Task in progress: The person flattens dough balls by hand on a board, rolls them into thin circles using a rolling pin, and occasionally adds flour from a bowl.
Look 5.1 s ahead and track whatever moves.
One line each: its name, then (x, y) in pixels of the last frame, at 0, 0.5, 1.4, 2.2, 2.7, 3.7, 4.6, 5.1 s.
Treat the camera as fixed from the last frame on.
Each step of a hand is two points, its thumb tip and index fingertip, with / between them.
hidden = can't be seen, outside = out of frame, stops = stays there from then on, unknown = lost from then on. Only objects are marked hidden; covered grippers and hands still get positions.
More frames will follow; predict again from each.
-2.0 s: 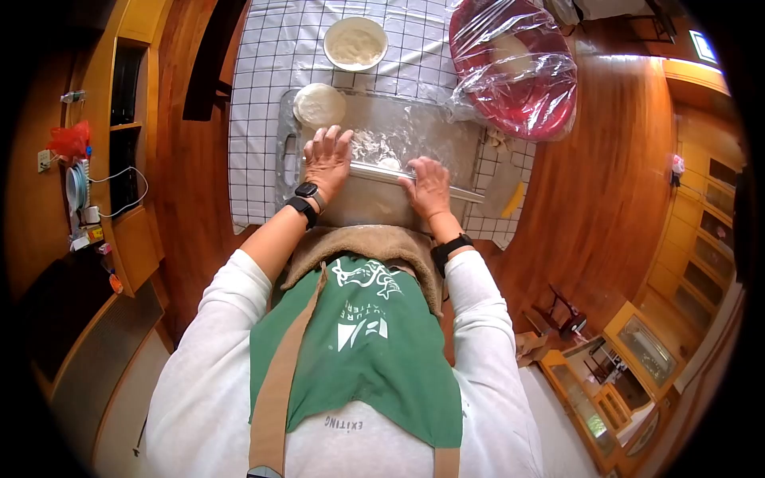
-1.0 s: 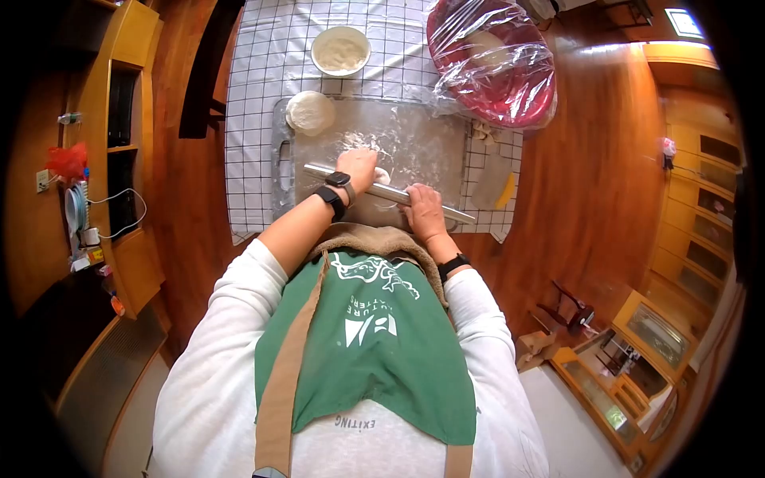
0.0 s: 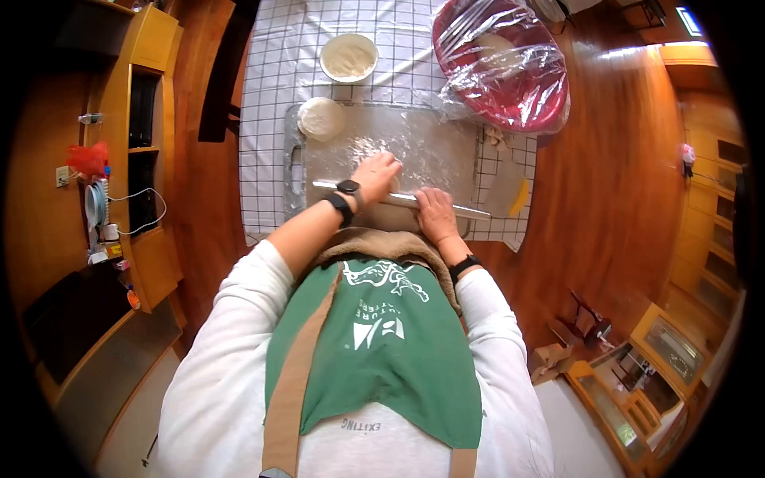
metal rolling pin: (403, 200) (406, 207) (436, 162) (438, 160) (437, 160) (436, 160) (435, 159) (426, 165)
small dough disc: (390, 184) (375, 153) hidden (383, 190) (383, 190) hidden (395, 171) (386, 182)
left hand: (389, 179)/(398, 165) (377, 151)/(370, 147) (398, 160)/(394, 132) (362, 111)/(362, 91) (392, 127)/(387, 117) (383, 187)/(385, 181) (395, 177)/(392, 172) (380, 181)/(373, 174)
right hand: (419, 205)/(416, 192) (424, 215)/(422, 199) (445, 190)/(460, 177) (444, 192)/(459, 177) unknown

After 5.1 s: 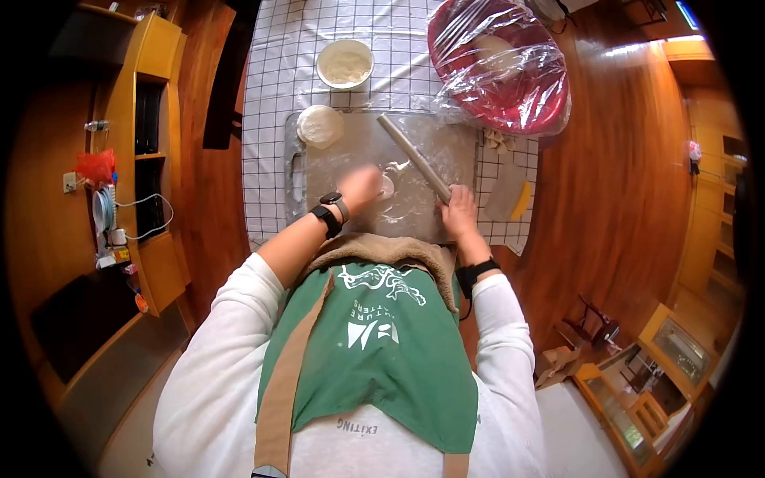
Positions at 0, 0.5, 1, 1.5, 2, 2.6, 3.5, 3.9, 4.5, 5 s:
metal rolling pin: (426, 170) (392, 195) (390, 195) (407, 207) (408, 188) (399, 209) (398, 202) stops
left hand: (379, 187)/(372, 179) (352, 175)/(350, 149) (360, 171)/(359, 147) (377, 181)/(372, 176) (368, 137)/(364, 121) (380, 184)/(381, 171) (388, 180)/(390, 174) (388, 176)/(389, 173) (389, 177)/(388, 175) (395, 177)/(391, 173)
right hand: (440, 202)/(451, 187) (401, 201)/(402, 184) (403, 202)/(409, 185) (424, 211)/(421, 199) (420, 165)/(435, 152) (411, 219)/(416, 201) (411, 181)/(422, 163) (404, 204)/(413, 189) (407, 179)/(419, 165) (405, 196)/(412, 180)

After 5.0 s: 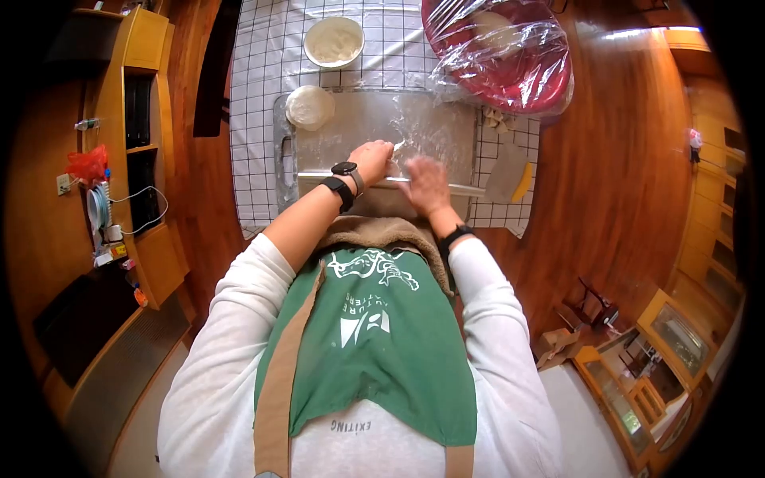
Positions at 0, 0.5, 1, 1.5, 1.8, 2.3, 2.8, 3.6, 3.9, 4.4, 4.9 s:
right hand: (401, 178)/(407, 161) (402, 182)/(405, 166) (401, 160)/(416, 143) (403, 196)/(405, 179) (400, 169)/(412, 152) (404, 193)/(404, 178) (404, 158)/(417, 142) (403, 194)/(406, 177) (405, 168)/(417, 154) (400, 199)/(404, 183) (399, 163)/(412, 147)

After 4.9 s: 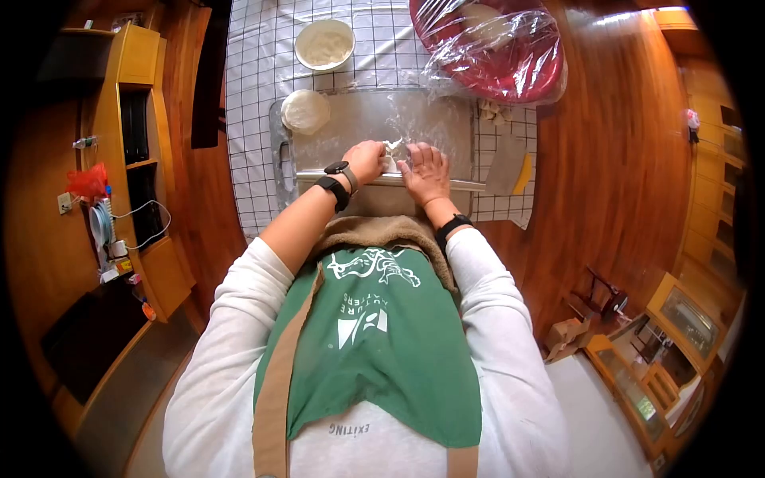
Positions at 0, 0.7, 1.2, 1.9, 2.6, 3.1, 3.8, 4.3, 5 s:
metal rolling pin: (391, 179) (389, 188) (389, 177) (390, 176) (390, 195) (388, 184) (389, 186) (389, 190) (401, 174)
left hand: (384, 162)/(379, 157) (386, 160)/(383, 152) (387, 162)/(385, 156) (378, 160)/(377, 158) (384, 162)/(381, 156) (376, 159)/(375, 157) (380, 166)/(377, 161) (372, 166)/(365, 159) (352, 128)/(347, 125)
right hand: (398, 164)/(409, 147) (401, 195)/(404, 177) (401, 156)/(413, 142) (399, 173)/(406, 156) (405, 199)/(408, 184) (400, 161)/(409, 147) (409, 190)/(407, 175) (401, 188)/(408, 164) (420, 185)/(423, 170)

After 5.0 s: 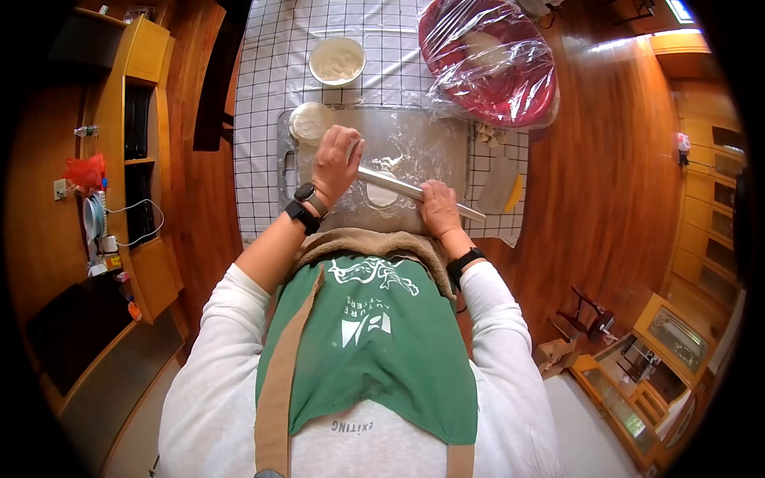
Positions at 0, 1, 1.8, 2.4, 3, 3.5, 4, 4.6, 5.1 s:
metal rolling pin: (400, 188) (418, 158) (399, 206) (381, 197) (383, 205) (388, 208) (382, 195) (382, 191) (384, 199)
left hand: (360, 139)/(356, 136) (374, 174)/(376, 173) (352, 151)/(351, 150) (369, 169)/(373, 159) (370, 167)/(372, 163) (368, 171)/(369, 167) (370, 175)/(368, 170) (378, 172)/(376, 172) (376, 179)/(378, 174)
right hand: (418, 199)/(421, 184) (426, 185)/(441, 173) (417, 216)/(418, 200) (394, 184)/(400, 166) (393, 212)/(395, 196) (397, 216)/(399, 201) (388, 178)/(397, 161) (384, 175)/(400, 163) (395, 204)/(398, 188)

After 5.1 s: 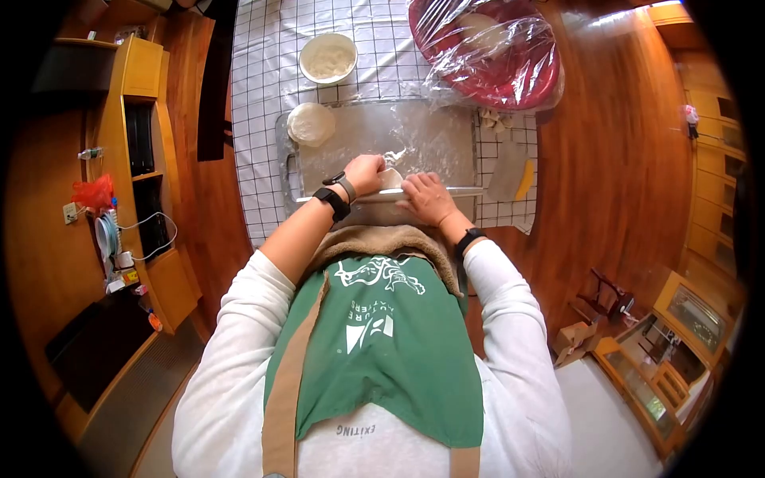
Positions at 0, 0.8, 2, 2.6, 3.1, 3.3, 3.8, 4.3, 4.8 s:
right hand: (402, 199)/(403, 183) (398, 169)/(411, 150) (397, 179)/(407, 161) (394, 186)/(400, 166) (396, 173)/(409, 160) (398, 210)/(405, 193) (409, 203)/(407, 190) (401, 174)/(409, 158) (404, 194)/(413, 174)

